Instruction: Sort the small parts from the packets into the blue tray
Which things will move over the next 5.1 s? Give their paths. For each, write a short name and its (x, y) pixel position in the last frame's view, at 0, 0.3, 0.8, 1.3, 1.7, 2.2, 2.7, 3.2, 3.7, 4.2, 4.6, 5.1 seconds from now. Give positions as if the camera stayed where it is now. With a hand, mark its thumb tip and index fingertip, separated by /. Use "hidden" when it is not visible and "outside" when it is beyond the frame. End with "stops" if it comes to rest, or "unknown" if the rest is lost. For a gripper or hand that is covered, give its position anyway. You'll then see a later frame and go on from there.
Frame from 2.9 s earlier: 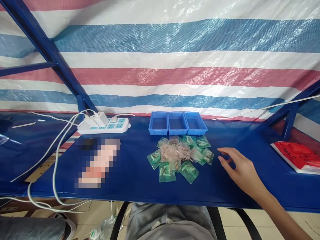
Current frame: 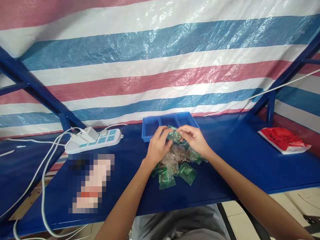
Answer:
green plastic parts packet: (174, 135) (173, 134) (175, 132) (172, 132) (174, 135) (179, 136) (156, 124) (152, 134) stops
clear plastic parts packet: (170, 144) (170, 144) (170, 144) (170, 144) (170, 144) (170, 144) (170, 144) (170, 144) (171, 143) (172, 141) (173, 139) (174, 138)
left hand: (170, 139)/(174, 131) (168, 135)/(171, 131) (173, 139)/(173, 127) (171, 137)/(170, 132) (169, 139)/(172, 128) (179, 144)/(176, 130) (157, 130)/(153, 120) (148, 130)/(148, 121) (172, 146)/(173, 140) (167, 141)/(173, 139) (171, 139)/(175, 135) (171, 140)/(175, 135)
right hand: (181, 132)/(178, 133) (179, 137)/(174, 134) (178, 136)/(180, 138) (179, 136)/(176, 134) (181, 137)/(175, 132) (179, 136)/(178, 141) (180, 134)/(176, 132) (179, 138)/(176, 138) (176, 143)/(173, 146) (176, 142)/(173, 141) (177, 137)/(176, 139) (177, 138)/(179, 141)

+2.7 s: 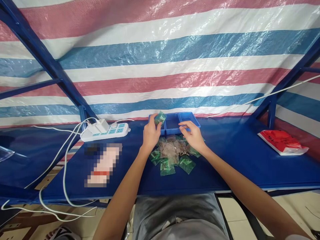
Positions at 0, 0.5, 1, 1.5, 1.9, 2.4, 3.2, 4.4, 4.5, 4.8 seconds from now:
green plastic parts packet: (160, 118) (156, 126) stops
clear plastic parts packet: (171, 139) (171, 139) (173, 137) (173, 136) (175, 133) (176, 131) (177, 130) (179, 126) (181, 122) (189, 118)
left hand: (161, 123)/(158, 115) (153, 124)/(153, 115) (173, 139)/(175, 134) (169, 134)/(174, 133) (173, 131)/(176, 128) (172, 133)/(177, 129) (176, 134)/(177, 128) (175, 132)/(176, 130) (174, 132)/(175, 129) (171, 130)/(173, 128)
right hand: (181, 127)/(178, 126) (180, 132)/(177, 133) (177, 137)/(175, 140) (177, 137)/(174, 136) (178, 131)/(177, 133) (178, 130)/(180, 134) (180, 129)/(181, 124) (182, 127)/(180, 129) (185, 124)/(182, 126) (191, 121)/(189, 118)

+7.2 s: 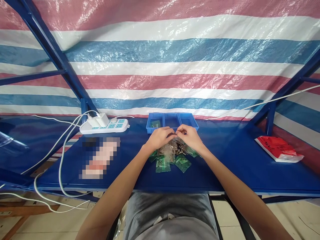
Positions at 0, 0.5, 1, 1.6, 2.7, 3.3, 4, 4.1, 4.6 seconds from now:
small clear plastic packet: (175, 136) (174, 134) (175, 133) (174, 133) (174, 132) (175, 130) (187, 124) stops
left hand: (176, 136)/(174, 136) (175, 134)/(175, 131) (174, 134)/(175, 134) (174, 130)/(176, 130) (173, 129)/(174, 129) (171, 130)/(173, 128) (170, 133)/(173, 131) stops
right hand: (177, 133)/(177, 135) (175, 132)/(175, 136) (177, 131)/(177, 135) (176, 131)/(176, 135) (177, 132)/(174, 133) (176, 128)/(177, 127) (190, 130)/(186, 129) (192, 133)/(190, 132) (193, 140)/(192, 139)

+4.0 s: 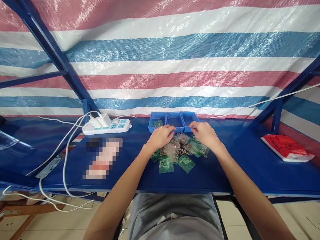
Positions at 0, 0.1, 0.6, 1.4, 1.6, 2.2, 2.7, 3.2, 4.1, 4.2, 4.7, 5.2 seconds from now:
green plastic parts packet: hidden (195, 139) (193, 140) (181, 128) (183, 130) (178, 125) (178, 124) (179, 126) (180, 132) (178, 132) (176, 126) (180, 129)
left hand: (173, 132)/(176, 131) (173, 132)/(176, 131) (173, 132)/(177, 130) (177, 133)/(179, 122) (176, 132)/(180, 124) (174, 127)/(175, 127) (172, 125)/(174, 117) (175, 126)/(177, 124) (174, 132)/(180, 127) (173, 131)/(178, 127) (177, 130)/(176, 128) (177, 133)/(180, 126)
right hand: (193, 130)/(190, 128) (195, 132)/(193, 131) (197, 139)/(196, 138) (186, 125)/(184, 124) (186, 124)/(186, 124) (186, 123)/(182, 125) (181, 125)/(184, 133) (182, 124)/(186, 131) (182, 127)/(184, 132) (182, 126)/(181, 130) (179, 127)/(180, 130) (183, 124)/(183, 123)

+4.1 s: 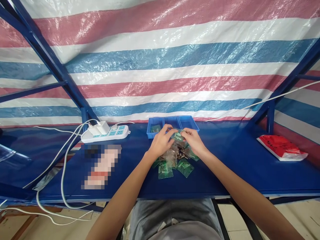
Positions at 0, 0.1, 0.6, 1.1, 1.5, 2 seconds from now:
green plastic parts packet: (178, 137) (176, 136) (174, 131) (178, 133) (173, 128) (163, 119)
left hand: (172, 137)/(177, 132) (171, 136)/(176, 132) (175, 135)/(174, 132) (175, 138)/(177, 130) (174, 129)/(172, 130) (160, 122)/(156, 117)
right hand: (180, 132)/(182, 137) (179, 131)/(179, 134) (176, 132)/(177, 134) (180, 129)/(180, 127) (178, 129)/(177, 135) (179, 130)/(179, 131)

